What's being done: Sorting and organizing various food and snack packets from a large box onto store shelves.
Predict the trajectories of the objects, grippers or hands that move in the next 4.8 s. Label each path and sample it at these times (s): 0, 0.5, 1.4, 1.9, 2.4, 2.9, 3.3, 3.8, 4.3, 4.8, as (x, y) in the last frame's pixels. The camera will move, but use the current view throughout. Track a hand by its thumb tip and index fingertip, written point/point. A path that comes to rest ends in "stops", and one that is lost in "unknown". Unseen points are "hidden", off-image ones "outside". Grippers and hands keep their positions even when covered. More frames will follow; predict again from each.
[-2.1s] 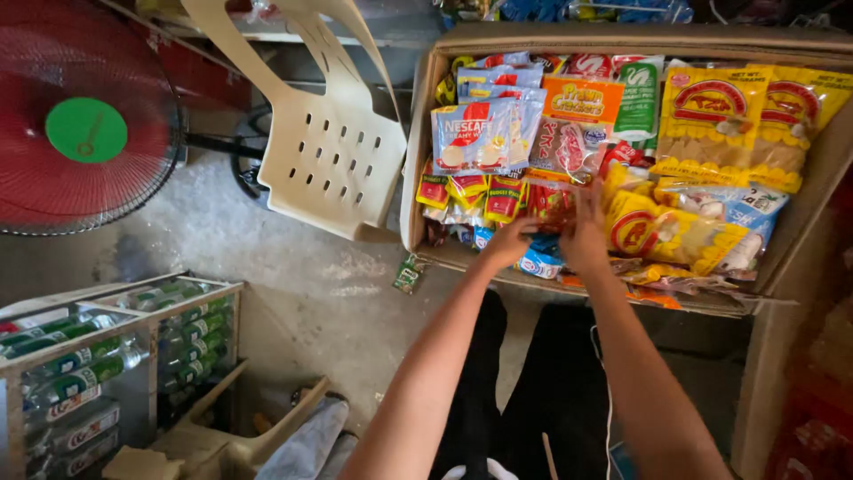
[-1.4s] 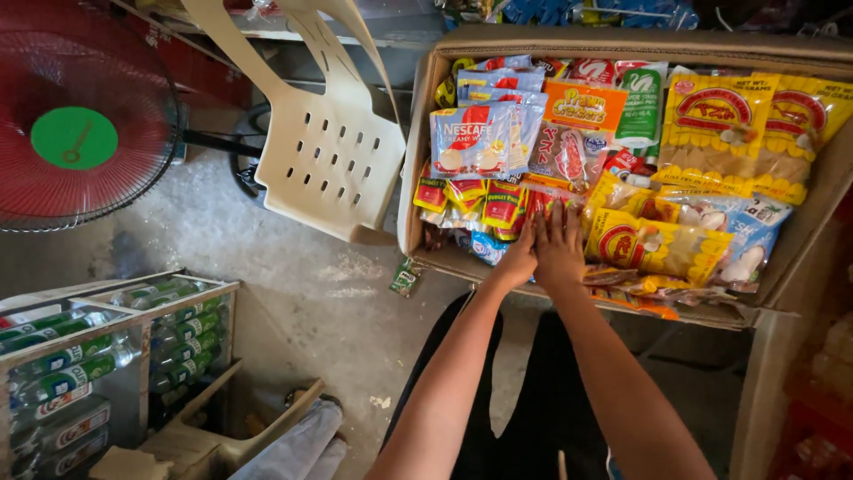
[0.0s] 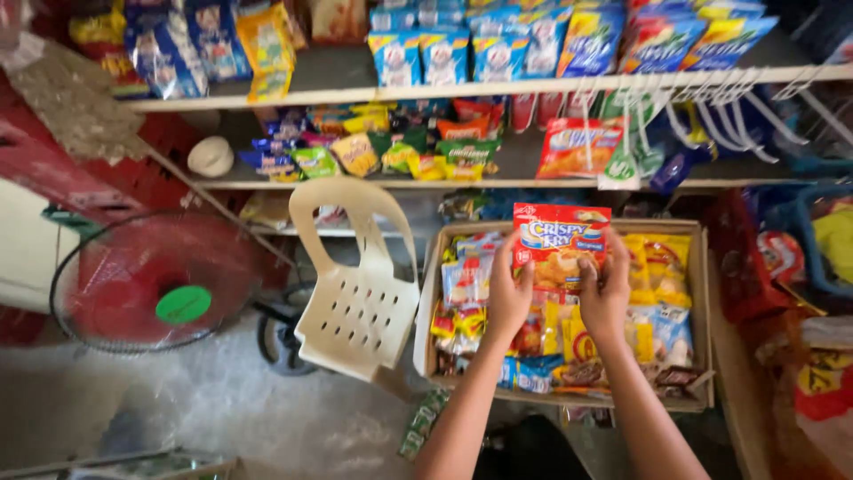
red Crispy Fry packet: (561, 245) (591, 200) (580, 146) (587, 118) stops
red Crispy Fry packet: hidden hidden hidden hidden (515, 315) (519, 320) (491, 311) (544, 278) (599, 218) (596, 215)
left hand: (531, 259)/(519, 233) (560, 218)/(562, 194) (558, 178)/(550, 150) (549, 224)/(543, 198) (521, 333)/(525, 328) (507, 340)/(505, 333) (506, 317)/(512, 318) (531, 296)/(530, 284) (583, 243)/(575, 230) (580, 236)/(573, 221)
right hand: (583, 261)/(605, 232) (610, 219)/(609, 196) (601, 159)/(605, 134) (597, 198)/(606, 158) (528, 348)/(515, 336) (529, 360)/(523, 338) (520, 348)/(507, 333) (558, 290)/(559, 258) (616, 235)/(621, 200) (616, 228)/(619, 193)

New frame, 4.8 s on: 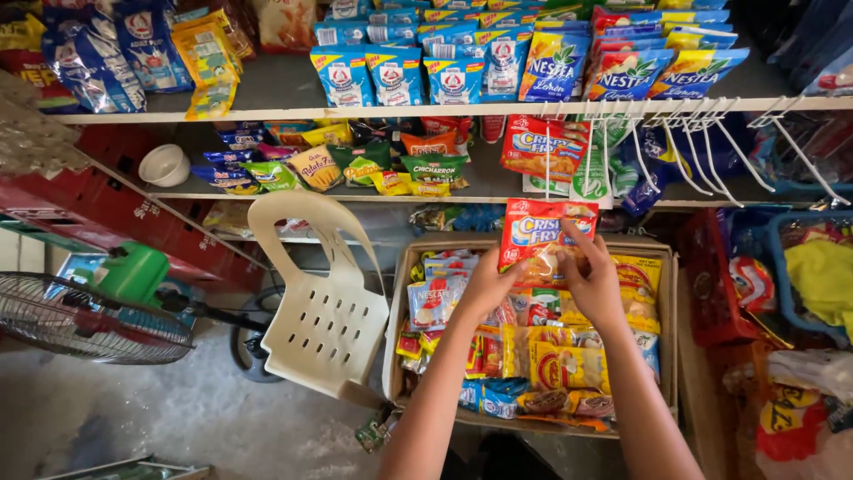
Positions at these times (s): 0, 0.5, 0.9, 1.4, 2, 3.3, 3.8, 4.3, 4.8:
red Crispy Fry packet: (546, 240) (542, 236) (542, 193) (539, 151) stops
red Crispy Fry packet: hidden hidden hidden hidden (494, 335) (492, 312) (540, 273) (542, 262) (543, 246)
left hand: (528, 262)/(524, 245) (507, 239)/(516, 238) (520, 224)/(502, 194) (512, 278)/(514, 262) (489, 371)/(492, 361) (463, 340)/(452, 328) (492, 306)/(497, 278) (497, 294)/(501, 266) (497, 277)/(500, 251)
right hand: (560, 256)/(564, 223) (558, 253)/(560, 217) (565, 210)/(565, 170) (547, 254)/(547, 233) (500, 374)/(495, 346) (508, 323)/(502, 316) (557, 268)/(554, 256) (561, 258)/(556, 249) (562, 246)/(557, 237)

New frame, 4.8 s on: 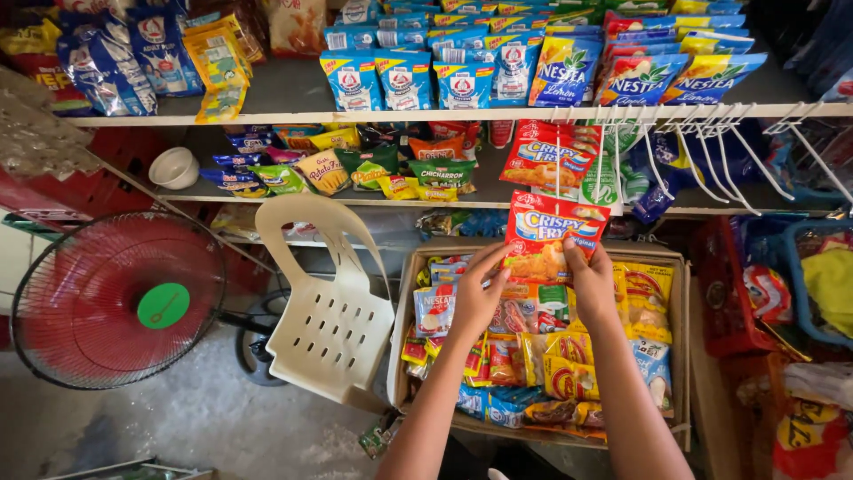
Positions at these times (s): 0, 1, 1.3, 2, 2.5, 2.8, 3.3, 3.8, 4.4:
red Crispy Fry packet: (553, 239) (533, 169) stops
red Crispy Fry packet: hidden hidden (502, 352) (474, 348) (500, 304) (532, 263) (542, 259) (545, 258) (540, 209)
left hand: (509, 270)/(512, 245) (509, 321)/(512, 308) (494, 379)/(498, 371) (482, 356)/(483, 352) (487, 313)/(489, 302) (513, 292)/(496, 264) (519, 282)/(498, 248) (512, 269)/(507, 226) (516, 250)/(506, 217)
right hand: (570, 241)/(565, 234) (534, 323)/(526, 316) (496, 394)/(487, 378) (490, 399)/(477, 382) (510, 330)/(514, 298) (546, 290)/(554, 258) (554, 285)/(564, 254) (557, 282)/(567, 251) (554, 227)/(564, 199)

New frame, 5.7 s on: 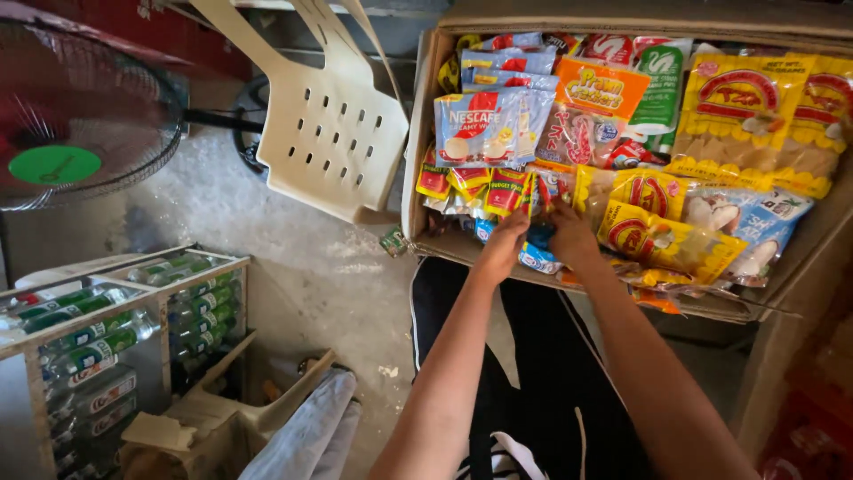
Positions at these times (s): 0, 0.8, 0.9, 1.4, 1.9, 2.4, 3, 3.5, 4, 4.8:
red Crispy Fry packet: (546, 193) (637, 214) (713, 195) (848, 127) outside outside stops
yellow packet with red logo: (669, 241) (669, 241) (669, 241) (669, 241) (669, 241) (669, 241) (706, 247) (620, 153) (569, 176) (659, 466)
yellow packet with red logo: (630, 192) (630, 192) (630, 192) (630, 192) (630, 192) (621, 199) (609, 208) (656, 68) (604, 101) (604, 101)
left hand: (526, 221)/(526, 206) (601, 180)/(604, 158) (629, 129)/(615, 119) (699, 52)/(677, 42) (722, 20)/outside (577, 189)/(578, 153) (579, 239)/(561, 192) (563, 167)/(538, 136) (550, 241)/(550, 218) (540, 200)/(582, 198)
right hand: (554, 233)/(545, 222) (643, 213)/(664, 155) (705, 195)/(744, 133) (792, 125)/outside outside (621, 192)/(617, 163) (608, 222)/(602, 196) (683, 100)/(691, 97) (574, 233)/(559, 215) (594, 278)/(570, 254)

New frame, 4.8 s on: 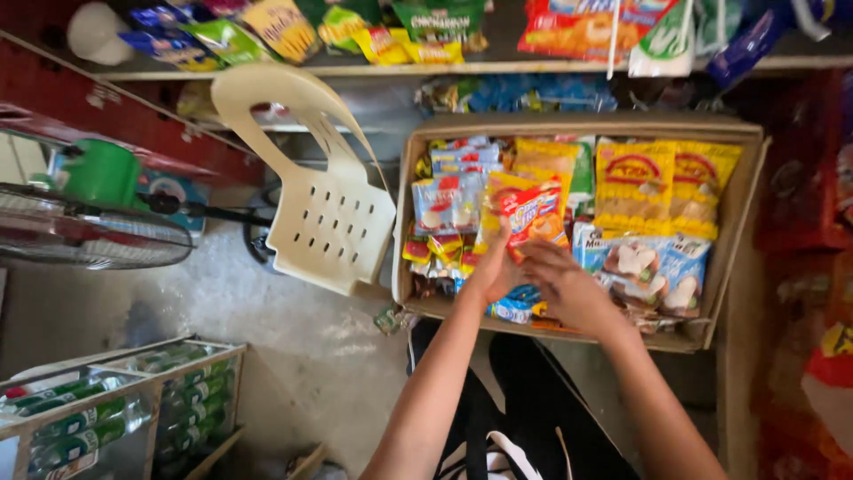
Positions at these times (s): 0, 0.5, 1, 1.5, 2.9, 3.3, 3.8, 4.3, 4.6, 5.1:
red Crispy Fry packet: (536, 219) (567, 195) (607, 135) (614, 124) hidden hidden hidden (615, 23) stops
red Crispy Fry packet: hidden hidden hidden hidden hidden (539, 240) (551, 271) (569, 204) (582, 166) (598, 134)
yellow packet with red logo: (504, 207) (504, 207) (504, 207) (504, 207) (559, 179) (535, 175) stops
left hand: (501, 223)/(534, 222) (544, 175)/(532, 157) (553, 88)/(537, 118) (563, 78)/(546, 100) (518, 214)/(524, 207) (524, 255)/(514, 218) (561, 304)/(552, 262) (538, 227)/(537, 206) (536, 181)/(534, 162) (551, 156)/(545, 140)
right hand: (548, 278)/(527, 260) (573, 205)/(580, 169) (600, 155)/(624, 99) (608, 145)/(631, 89) (564, 248)/(555, 228) (567, 282)/(561, 271) (567, 291)/(554, 284) (593, 217)/(621, 180) (596, 187)/(614, 159) (617, 158)/(662, 112)

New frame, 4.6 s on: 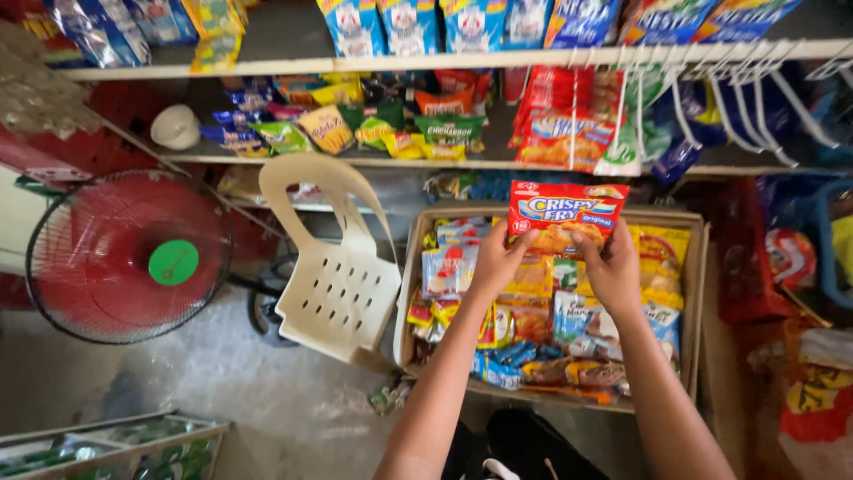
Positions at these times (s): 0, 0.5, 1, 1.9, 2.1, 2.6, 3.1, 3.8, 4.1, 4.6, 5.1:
red Crispy Fry packet: (565, 217) (574, 195) (576, 174) hidden hidden hidden (580, 124) (580, 124) (580, 124) hidden hidden
red Crispy Fry packet: hidden hidden hidden (532, 303) (535, 297) (525, 298) (517, 289) (572, 192) (574, 187) (570, 148) (591, 145)
left hand: (533, 230)/(531, 219) (543, 211)/(539, 203) (545, 191)/(533, 177) (525, 307)/(528, 303) (525, 314)/(523, 309) (512, 309)/(513, 315) (507, 292)/(502, 283) (554, 187)/(548, 172) (559, 179)/(553, 167) (540, 191)/(532, 161) (533, 296)/(537, 282)
right hand: (576, 234)/(587, 215) (589, 213)/(617, 184) (590, 192)/(614, 169) (543, 320)/(535, 313) (525, 323)/(521, 314) (533, 317)/(527, 298) (540, 318)/(528, 293) (586, 216)/(594, 179) (590, 209)/(601, 173) (595, 166)/(608, 121) (554, 305)/(546, 293)

